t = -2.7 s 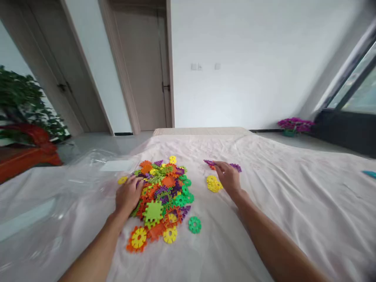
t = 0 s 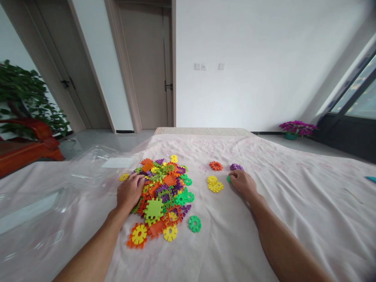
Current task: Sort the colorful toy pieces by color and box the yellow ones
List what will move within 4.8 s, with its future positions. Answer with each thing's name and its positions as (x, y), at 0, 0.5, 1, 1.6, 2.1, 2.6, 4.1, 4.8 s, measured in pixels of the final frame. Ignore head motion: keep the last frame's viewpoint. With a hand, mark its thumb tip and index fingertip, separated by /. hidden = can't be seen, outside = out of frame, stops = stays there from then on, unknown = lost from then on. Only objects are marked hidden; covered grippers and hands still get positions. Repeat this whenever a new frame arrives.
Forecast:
green snowflake disc: (185, 192) (185, 192) (185, 192) (186, 192) (204, 179) (229, 179) hidden (229, 179)
right hand: (233, 177)/(229, 176) (207, 183)/(205, 181) (193, 200)/(191, 194) (192, 202)/(191, 193) (209, 177)/(207, 177) (232, 176)/(231, 175) (218, 172)/(215, 169) (188, 184)/(189, 183)

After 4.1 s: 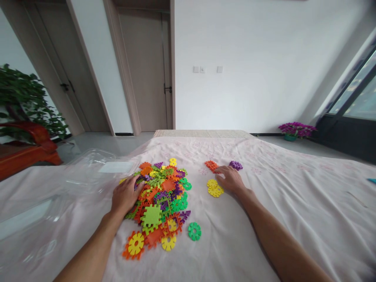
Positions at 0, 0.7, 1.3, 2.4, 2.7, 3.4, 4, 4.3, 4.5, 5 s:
green snowflake disc: (187, 186) (186, 185) (227, 176) (228, 181) (228, 181) hidden hidden hidden hidden hidden
green snowflake disc: (183, 204) (183, 204) (183, 204) (183, 204) (180, 201) (205, 182) (225, 180) stops
right hand: (218, 176)/(215, 172) (187, 188)/(188, 188) (228, 172)/(226, 174) (183, 206)/(183, 191) (185, 205)/(185, 195) (209, 179)/(207, 179) (228, 175)/(228, 174) (211, 189)/(209, 186) (199, 215)/(196, 208) (191, 232)/(190, 221)

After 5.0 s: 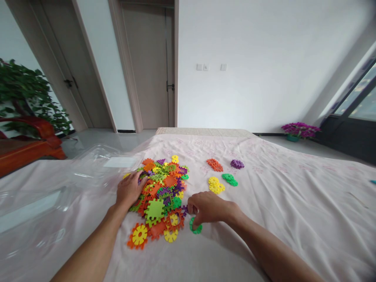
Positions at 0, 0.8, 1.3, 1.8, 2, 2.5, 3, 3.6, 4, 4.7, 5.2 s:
green snowflake disc: (196, 225) (222, 174) (225, 174) (227, 175) (228, 176) (231, 178) (231, 178) hidden hidden hidden hidden
green snowflake disc: (177, 202) (177, 202) (177, 202) (177, 202) (177, 202) (177, 202) (204, 186) (227, 172) (232, 177) stops
left hand: (146, 177)/(142, 172) (146, 177)/(142, 172) (145, 177)/(142, 171) (146, 177)/(143, 172) (146, 177)/(142, 172) (146, 177)/(142, 172) (145, 177)/(142, 172) (145, 177)/(142, 172) (145, 177)/(142, 172) (145, 178)/(144, 171) (137, 183)/(141, 178)
right hand: (193, 226)/(192, 215) (223, 171)/(222, 171) (222, 176)/(222, 175) (225, 182)/(217, 177) (222, 183)/(214, 178) (188, 202)/(177, 199) (177, 199)/(174, 200) (230, 171)/(226, 169) (243, 178)/(241, 172) (244, 188)/(240, 179) (245, 188)/(240, 181)

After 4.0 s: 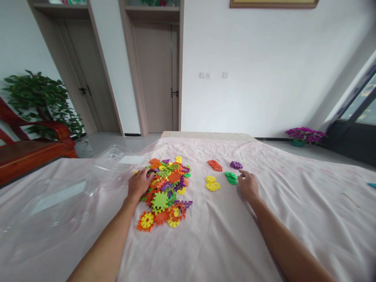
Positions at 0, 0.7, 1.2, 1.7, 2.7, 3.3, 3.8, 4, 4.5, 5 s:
left hand: (153, 174)/(150, 170) (152, 174)/(152, 168) (146, 178)/(149, 174) (145, 176)/(148, 174) (150, 177)/(149, 173) (151, 177)/(150, 173) stops
right hand: (240, 177)/(238, 172) (241, 185)/(237, 178) (242, 186)/(237, 180) (242, 186)/(237, 180) (241, 185)/(235, 180) (241, 186)/(236, 180) (243, 186)/(238, 181) (242, 186)/(237, 181) (236, 187)/(230, 184) (209, 201)/(203, 195)

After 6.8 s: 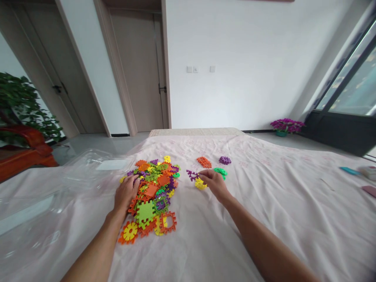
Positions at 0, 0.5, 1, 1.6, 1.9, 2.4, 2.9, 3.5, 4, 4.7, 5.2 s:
purple triangle piece: (192, 175) (227, 156) (225, 160) (222, 159) stops
purple square piece: hidden hidden hidden hidden hidden (171, 176) (203, 158) (239, 159) (229, 161) stops
right hand: (200, 175)/(199, 175) (233, 159)/(234, 159) (226, 161)/(226, 159) (182, 190)/(176, 188) (172, 185)/(173, 179) (176, 181)/(175, 175) (210, 160)/(210, 158) (243, 161)/(244, 161) (235, 164)/(235, 160) (183, 182)/(178, 176) (180, 181)/(178, 177)

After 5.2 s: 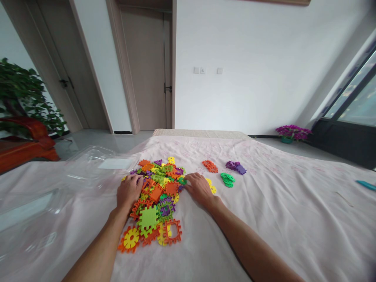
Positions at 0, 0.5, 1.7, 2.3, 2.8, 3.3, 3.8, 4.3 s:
green snowflake disc: (183, 181) (197, 173) (238, 180) stops
purple triangle piece: (180, 189) (180, 189) (180, 189) (181, 188) (207, 163) (239, 165) stops
right hand: (185, 185)/(183, 181) (200, 172)/(197, 171) (207, 175)/(205, 173) (183, 185)/(183, 186) (216, 166)/(215, 166) (245, 170)/(246, 169) (228, 170)/(226, 165) (182, 198)/(183, 195)

